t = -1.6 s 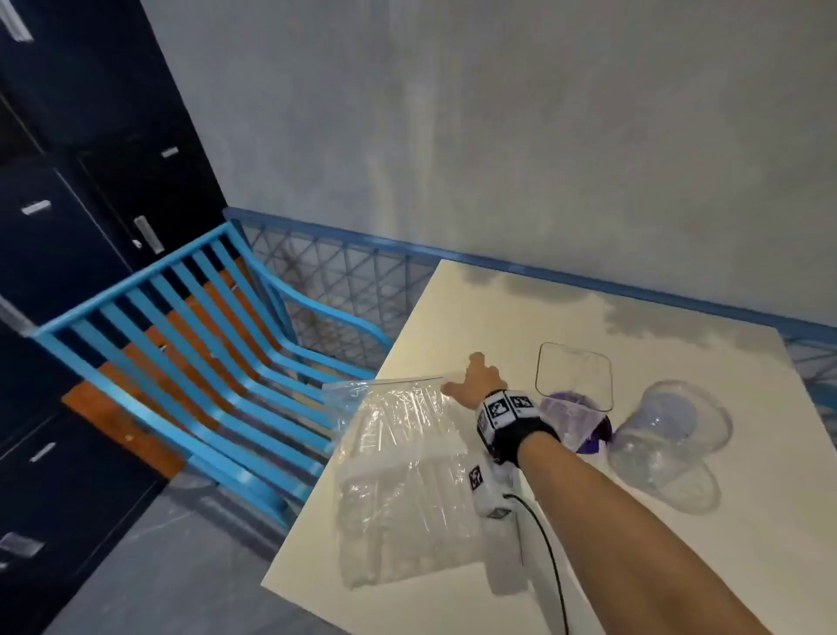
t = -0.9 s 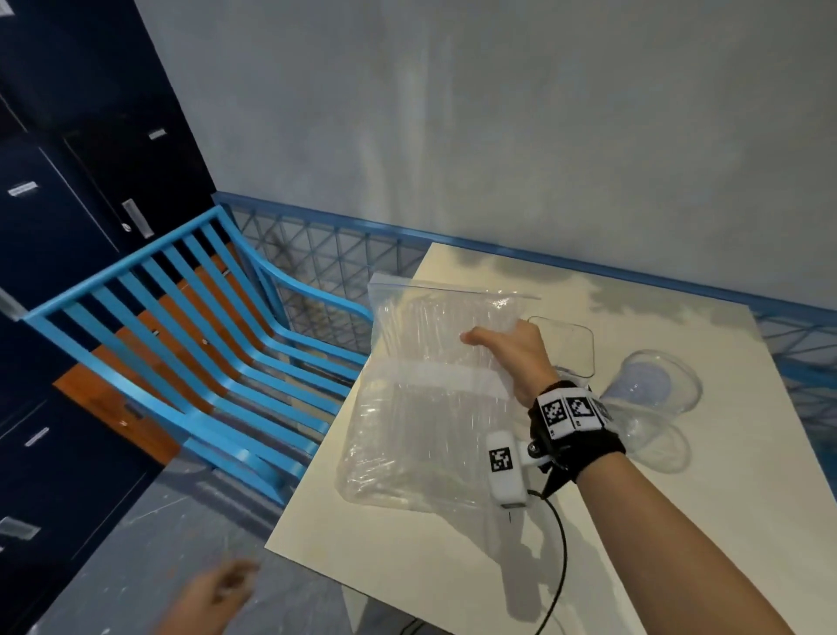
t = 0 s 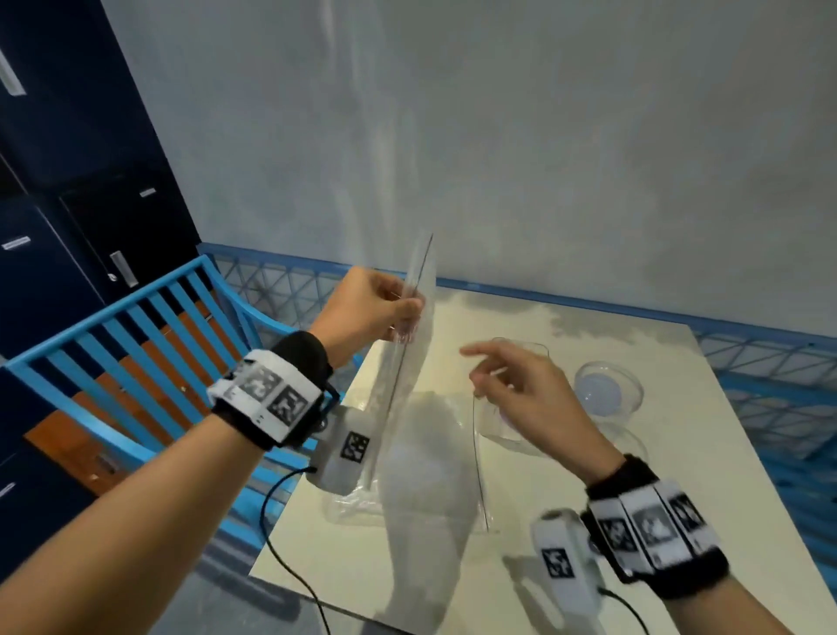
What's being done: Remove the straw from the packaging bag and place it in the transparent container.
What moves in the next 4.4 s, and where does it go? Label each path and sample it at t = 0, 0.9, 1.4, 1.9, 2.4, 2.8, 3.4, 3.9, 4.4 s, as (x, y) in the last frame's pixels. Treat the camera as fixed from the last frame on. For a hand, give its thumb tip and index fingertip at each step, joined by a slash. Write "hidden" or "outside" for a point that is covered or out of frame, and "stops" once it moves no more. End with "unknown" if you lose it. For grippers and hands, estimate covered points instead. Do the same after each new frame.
clear zip bag: (399, 373) (437, 452) (446, 459) (448, 468) (453, 449) (447, 444) (475, 426) (513, 464) (523, 479)
left hand: (416, 303)/(415, 309) (440, 332)/(442, 336) (480, 354)/(462, 356) (455, 340)/(450, 348) (444, 354)/(451, 358) (436, 357)/(468, 360) (424, 369)/(446, 334) (440, 450)/(456, 392) (475, 493)/(503, 413)
right hand: (478, 373)/(459, 349) (437, 363)/(437, 346) (471, 354)/(452, 354) (464, 359)/(450, 361) (466, 337)/(459, 343) (475, 354)/(458, 358) (543, 398)/(560, 442) (601, 443)/(585, 449) (588, 464)/(575, 469)

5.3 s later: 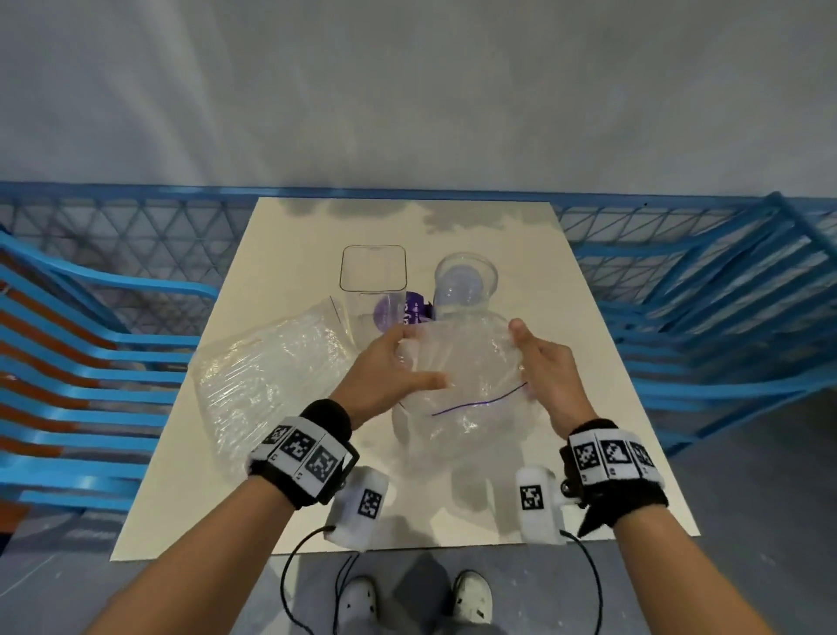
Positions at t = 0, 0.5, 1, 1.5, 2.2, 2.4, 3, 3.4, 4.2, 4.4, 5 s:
clear zip bag: (464, 399) (491, 422) (502, 414) (508, 416) (493, 406) (496, 405) (471, 410) (470, 396) (424, 392) (415, 388) (400, 379)
bunch of clear wrapped straws: hidden hidden hidden hidden hidden hidden hidden hidden (449, 345) (439, 314) (435, 140)
left hand: (453, 377)/(431, 333) (460, 441)/(447, 342) (513, 419)/(484, 367) (503, 421)/(447, 376) (517, 413)/(433, 391) (490, 419)/(437, 356) (453, 435)/(403, 336) (466, 395)/(433, 344) (414, 405)/(383, 372) (393, 391)/(365, 360) (378, 374)/(353, 348)
right hand: (513, 320)/(516, 365) (506, 353)/(494, 366) (509, 335)/(500, 350) (552, 338)/(536, 345) (530, 381)/(527, 347) (535, 379)/(532, 350) (507, 389)/(506, 392) (517, 366)/(515, 360) (439, 309)/(444, 296) (432, 262)/(432, 254) (440, 57)/(447, 63)

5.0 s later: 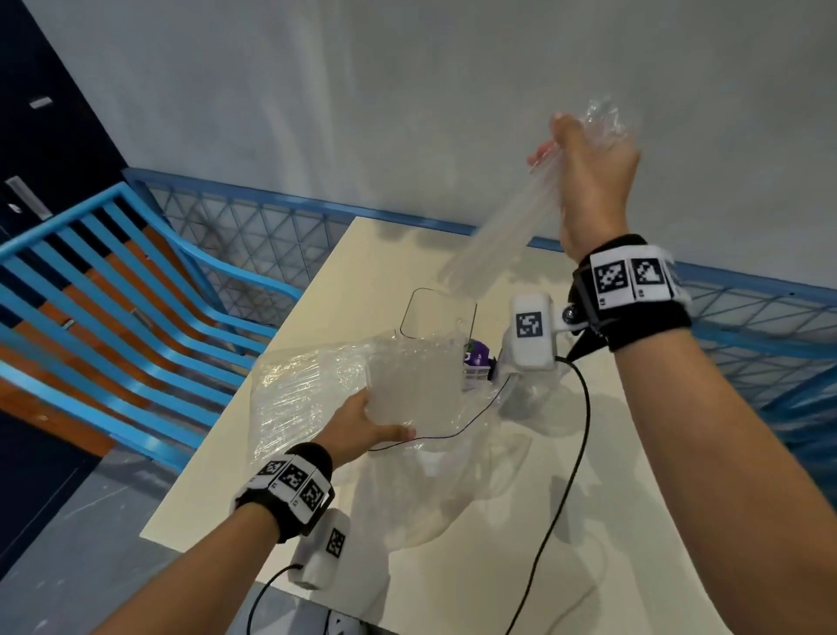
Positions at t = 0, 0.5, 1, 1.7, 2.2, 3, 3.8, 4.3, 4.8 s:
clear zip bag: (438, 445) (423, 454) (444, 455) (442, 466) (447, 462) (447, 457) (430, 462) (439, 455) (444, 461)
bunch of clear wrapped straws: (530, 203) (451, 324) (455, 325) (455, 325) (455, 325) (455, 325) hidden hidden hidden
bunch of clear wrapped straws: hidden hidden hidden (488, 389) (490, 365) (501, 177) (433, 313) hidden hidden
left hand: (415, 434)/(398, 396) (408, 438)/(391, 403) (418, 440)/(400, 405) (425, 451)/(410, 412) (418, 452)/(404, 411) (413, 450)/(399, 413) (407, 449)/(389, 413) (429, 437)/(417, 404) (427, 455)/(411, 417)
right hand: (551, 121)/(559, 129) (437, 264)/(457, 294) (487, 319)/(496, 298) (481, 346)/(490, 344) (486, 305)/(494, 302) (533, 87)/(537, 94) (459, 199)/(465, 191) (433, 410)/(453, 356) (476, 369)/(483, 365)

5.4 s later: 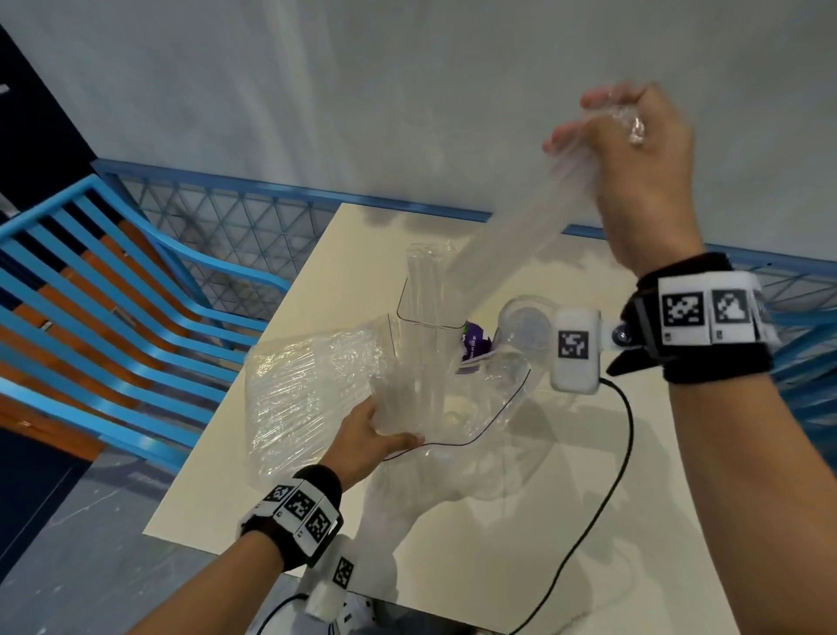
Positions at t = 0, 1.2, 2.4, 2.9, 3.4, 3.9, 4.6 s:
clear zip bag: (455, 439) (437, 430) (437, 428) (441, 429) (456, 429) (452, 441) (442, 429)
bunch of clear wrapped straws: (536, 216) (426, 302) hidden hidden hidden hidden hidden
bunch of clear wrapped straws: hidden hidden hidden hidden hidden (475, 398) (506, 226)
left hand: (423, 437)/(406, 397) (411, 428)/(395, 389) (407, 424)/(392, 385) (415, 426)/(404, 388) (445, 428)/(435, 393) (448, 443)/(439, 411) (416, 430)/(407, 403)
right hand: (584, 131)/(586, 109) (409, 271)/(408, 271) (393, 245)/(423, 263) (449, 360)/(460, 339) (467, 382)/(527, 335) (458, 385)/(480, 362) (511, 153)/(505, 154)

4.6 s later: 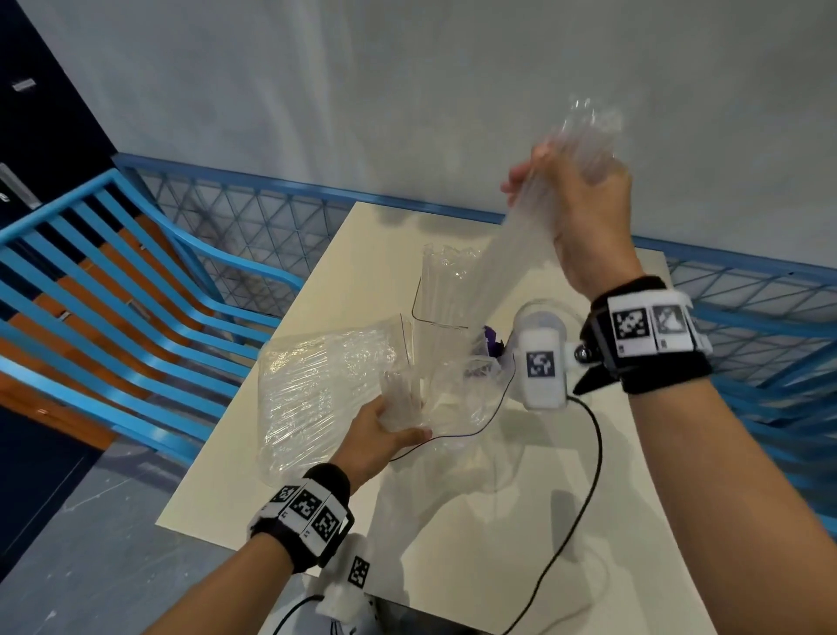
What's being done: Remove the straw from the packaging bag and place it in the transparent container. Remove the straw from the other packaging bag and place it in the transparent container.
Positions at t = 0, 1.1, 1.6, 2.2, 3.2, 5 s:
clear zip bag: (455, 432) (443, 436) (454, 429) (512, 446) (319, 267) (362, 258)
bunch of clear wrapped straws: (403, 399) (392, 402) (416, 390) (525, 366) (460, 270) hidden
left hand: (429, 432)/(420, 405) (421, 430)/(412, 404) (445, 422)/(427, 387) (479, 431)/(470, 420) (280, 245)/(290, 262) unknown
right hand: (537, 155)/(531, 157) (403, 258)/(399, 232) (452, 351)/(453, 327) (534, 314)/(532, 327) (453, 223)/(485, 180) unknown

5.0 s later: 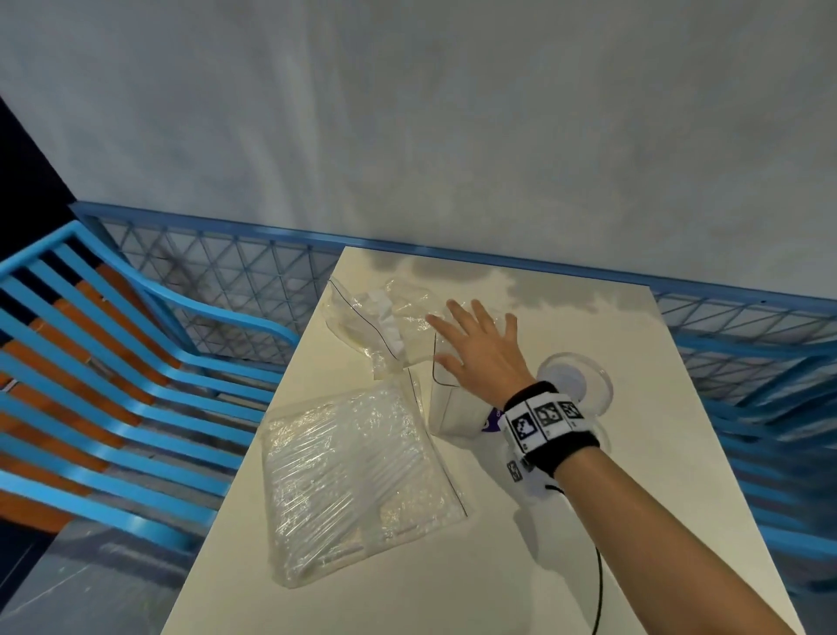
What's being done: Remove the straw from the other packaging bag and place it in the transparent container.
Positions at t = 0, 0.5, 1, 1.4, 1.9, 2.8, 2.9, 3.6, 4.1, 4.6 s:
clear zip bag: (360, 478) (351, 477) (340, 476) (331, 475) (322, 478) (311, 461) (314, 461) (325, 480) (334, 488) (338, 457)

